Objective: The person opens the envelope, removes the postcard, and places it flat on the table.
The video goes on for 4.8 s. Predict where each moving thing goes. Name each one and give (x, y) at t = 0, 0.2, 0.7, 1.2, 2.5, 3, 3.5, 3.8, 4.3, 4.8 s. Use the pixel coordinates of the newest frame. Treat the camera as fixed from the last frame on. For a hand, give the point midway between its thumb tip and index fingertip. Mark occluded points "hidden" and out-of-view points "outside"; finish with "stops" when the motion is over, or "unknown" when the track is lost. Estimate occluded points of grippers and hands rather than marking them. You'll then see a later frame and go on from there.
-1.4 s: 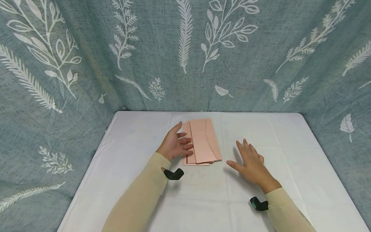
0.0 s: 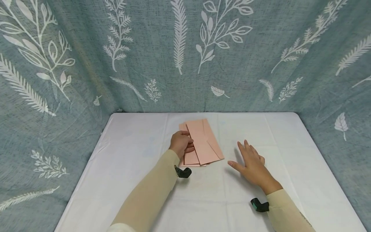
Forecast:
pink envelope: (204, 140) (203, 141) (201, 144) (205, 159) (208, 164) stops
left hand: (184, 136) (183, 135) (182, 137) (185, 150) (200, 168) stops
right hand: (225, 150) (225, 151) (224, 152) (222, 155) (204, 163) (203, 165) (205, 164) (206, 163) (210, 162) (215, 161)

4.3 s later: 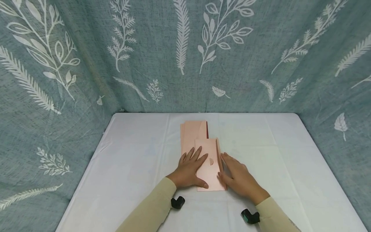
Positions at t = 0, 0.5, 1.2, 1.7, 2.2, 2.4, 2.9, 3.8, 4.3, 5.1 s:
right hand: (212, 161) (216, 160) (220, 163) (220, 163) (220, 163) (220, 163) (221, 162) (221, 162) (216, 159) (209, 156)

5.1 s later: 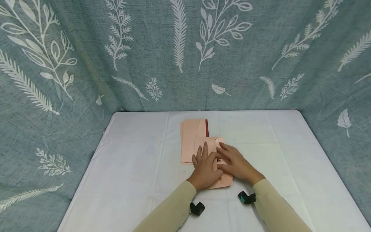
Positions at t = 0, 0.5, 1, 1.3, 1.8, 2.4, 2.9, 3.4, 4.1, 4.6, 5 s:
green postcard with white text: hidden hidden hidden hidden hidden (209, 158) (209, 158) (210, 159) (210, 157) (215, 157) (218, 158)
right hand: (209, 155) (209, 153) (208, 155) (208, 155) (208, 155) (209, 156) (210, 156) (210, 156) (210, 154) (213, 156) (216, 156)

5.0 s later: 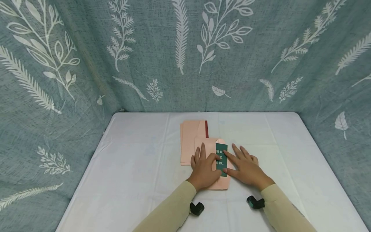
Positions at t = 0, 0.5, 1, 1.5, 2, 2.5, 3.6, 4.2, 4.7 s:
green postcard with white text: (217, 160) (223, 160) (226, 162) (228, 161) (228, 161) (228, 161) (229, 160) (237, 159) (243, 158)
right hand: (216, 158) (221, 159) (225, 160) (229, 155) (239, 145) (232, 149) (231, 153) (239, 153) (245, 152)

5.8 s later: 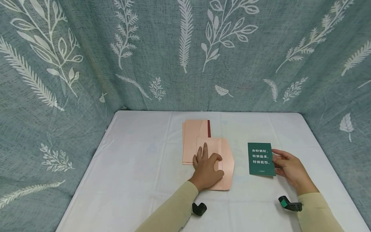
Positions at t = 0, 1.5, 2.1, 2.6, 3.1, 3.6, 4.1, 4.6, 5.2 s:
left hand: (212, 165) (212, 162) (192, 141) (174, 136) (172, 138) (172, 137) (175, 138) (178, 138) (182, 138)
right hand: (262, 152) (216, 162) (216, 162) unknown

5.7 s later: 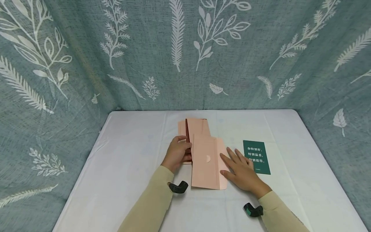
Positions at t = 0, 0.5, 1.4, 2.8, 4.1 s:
pink envelope: (199, 140) (200, 140) (186, 136) (176, 123) (205, 157)
left hand: (182, 139) (182, 142) (170, 139) (159, 130) (186, 158)

